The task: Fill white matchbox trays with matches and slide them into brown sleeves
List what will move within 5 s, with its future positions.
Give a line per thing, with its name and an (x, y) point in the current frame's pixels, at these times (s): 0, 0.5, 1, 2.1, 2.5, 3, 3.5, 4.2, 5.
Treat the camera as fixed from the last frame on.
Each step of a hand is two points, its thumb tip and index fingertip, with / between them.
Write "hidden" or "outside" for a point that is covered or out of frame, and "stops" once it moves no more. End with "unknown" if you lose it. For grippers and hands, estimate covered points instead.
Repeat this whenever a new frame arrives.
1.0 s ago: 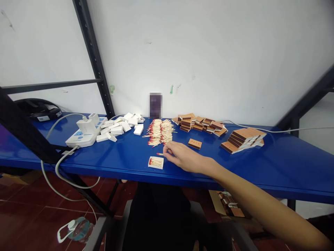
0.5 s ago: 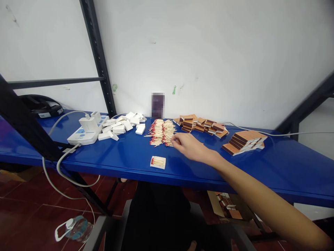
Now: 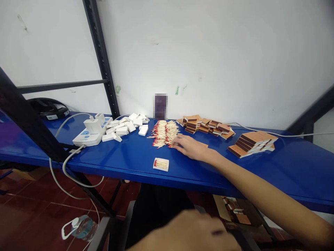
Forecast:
red-tipped match: hidden hidden hidden (171, 154) (171, 155) (162, 155) hidden hidden hidden
left hand: outside (158, 171)/(158, 154) (157, 168)/(155, 161) (157, 170)/(157, 160) (158, 169)/(157, 161) (158, 169)/(156, 161) (159, 169)/(157, 161) (158, 160)/(157, 160) (159, 165)/(156, 160)
right hand: (174, 145)/(173, 147) (171, 147)/(171, 149) (160, 158)/(159, 160) (174, 152)/(175, 155) (177, 156)/(177, 157) (170, 159)/(168, 159) (165, 161)/(162, 163) (178, 148)/(178, 151) (177, 144)/(176, 144)

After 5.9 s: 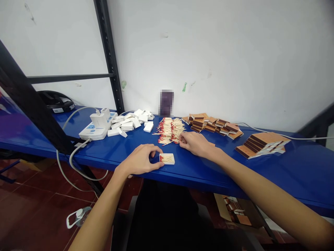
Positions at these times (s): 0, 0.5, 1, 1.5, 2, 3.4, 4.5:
red-tipped match: hidden hidden hidden (169, 149) (166, 156) hidden hidden
right hand: (181, 143)/(182, 144) (172, 157)/(174, 159) (170, 143)/(170, 146) (174, 148)/(175, 151) (171, 157)/(173, 160) (170, 144)/(172, 148) (166, 143)/(167, 144)

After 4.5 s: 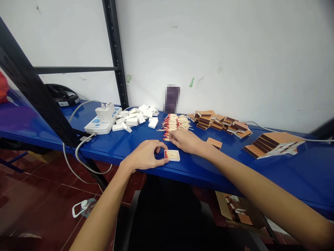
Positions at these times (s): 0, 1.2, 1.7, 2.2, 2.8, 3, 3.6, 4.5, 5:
red-tipped match: hidden (168, 144) (171, 150) hidden hidden hidden hidden hidden hidden
right hand: (171, 139)/(172, 141) (172, 144)/(173, 146) (177, 151)/(179, 154) (174, 140)/(175, 141) (170, 138)/(172, 141) (172, 142)/(174, 145) (176, 154)/(176, 156) (185, 140)/(186, 141) (181, 149)/(182, 151)

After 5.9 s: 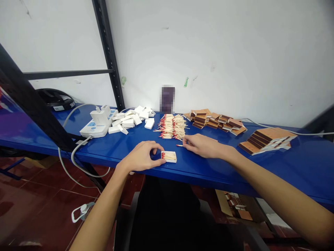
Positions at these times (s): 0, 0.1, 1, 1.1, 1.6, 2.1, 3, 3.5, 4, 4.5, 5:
brown matchbox sleeve: (214, 140) (214, 140) (214, 140) (214, 140) (214, 140) (214, 140) (214, 140) (209, 142) (187, 158) (182, 157) (183, 154)
left hand: (166, 161)/(164, 155) (166, 161)/(164, 155) (167, 161)/(164, 154) (167, 161)/(164, 155) (167, 161)/(164, 155) (166, 161)/(164, 154) (166, 160)/(164, 154) (165, 154)/(164, 154) (166, 150)/(164, 153) (167, 150)/(164, 153) (167, 157)/(163, 152)
right hand: (185, 145)/(187, 147) (183, 145)/(185, 148) (185, 139)/(186, 142) (184, 139)/(185, 141) (187, 138)/(187, 140) (178, 142)/(179, 144) (173, 154)/(174, 157) (208, 145)/(207, 141) (188, 163)/(183, 155) (185, 162)/(179, 154) (184, 159)/(180, 152)

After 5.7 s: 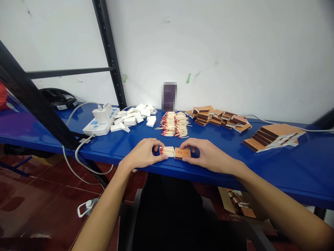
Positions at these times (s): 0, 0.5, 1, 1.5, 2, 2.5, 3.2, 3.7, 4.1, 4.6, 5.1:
brown matchbox sleeve: (183, 153) (181, 154) (179, 153) (167, 152) (208, 142) (262, 141) (257, 141) stops
white matchbox tray: hidden hidden hidden hidden hidden (128, 126) (128, 126) (128, 126) (127, 128) (127, 125) (166, 145)
left hand: (169, 157)/(165, 150) (169, 160)/(167, 152) (169, 159)/(169, 146) (167, 159)/(168, 146) (166, 154)/(165, 147) (167, 149)/(165, 145) (167, 147)/(165, 145) (166, 145)/(165, 144) (131, 129)/(128, 123) (126, 126)/(127, 121) (160, 144)/(167, 141)
right hand: (182, 159)/(180, 151) (182, 158)/(180, 152) (178, 158)/(175, 152) (166, 158)/(161, 152) (204, 147)/(199, 141) (255, 144)/(254, 142) (261, 145)/(237, 137) (244, 138)/(250, 144) (240, 142)/(226, 137) (187, 137)/(185, 136) (203, 117)/(203, 113)

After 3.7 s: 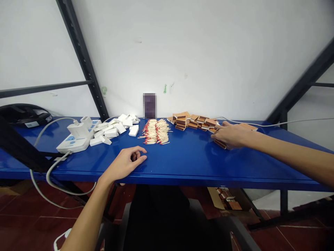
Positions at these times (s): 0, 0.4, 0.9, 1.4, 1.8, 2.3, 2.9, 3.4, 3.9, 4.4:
white matchbox tray: (106, 141) (107, 142) (107, 139) (146, 155) (148, 158) stops
brown matchbox sleeve: hidden hidden hidden (186, 121) (192, 132) (190, 135) (188, 138) stops
red-tipped match: hidden hidden hidden hidden hidden hidden (163, 147) (162, 147) (162, 147) (155, 149)
left hand: (147, 155)/(147, 154) (112, 142)/(109, 136) (106, 139)/(108, 134) (141, 154)/(148, 150) (143, 155)/(149, 155) (135, 146)/(143, 150) (139, 153)/(143, 149) (134, 149)/(139, 150) (137, 152)/(141, 152) (148, 162)/(147, 156)
right hand: (216, 139)/(221, 144) (214, 143)/(202, 140) (168, 144)/(167, 143) (181, 123)/(181, 119) (187, 130)/(187, 129) (170, 144)/(168, 143) (167, 147)/(164, 146) (163, 147)/(160, 146) (167, 147)/(167, 149) (158, 149)/(160, 151)

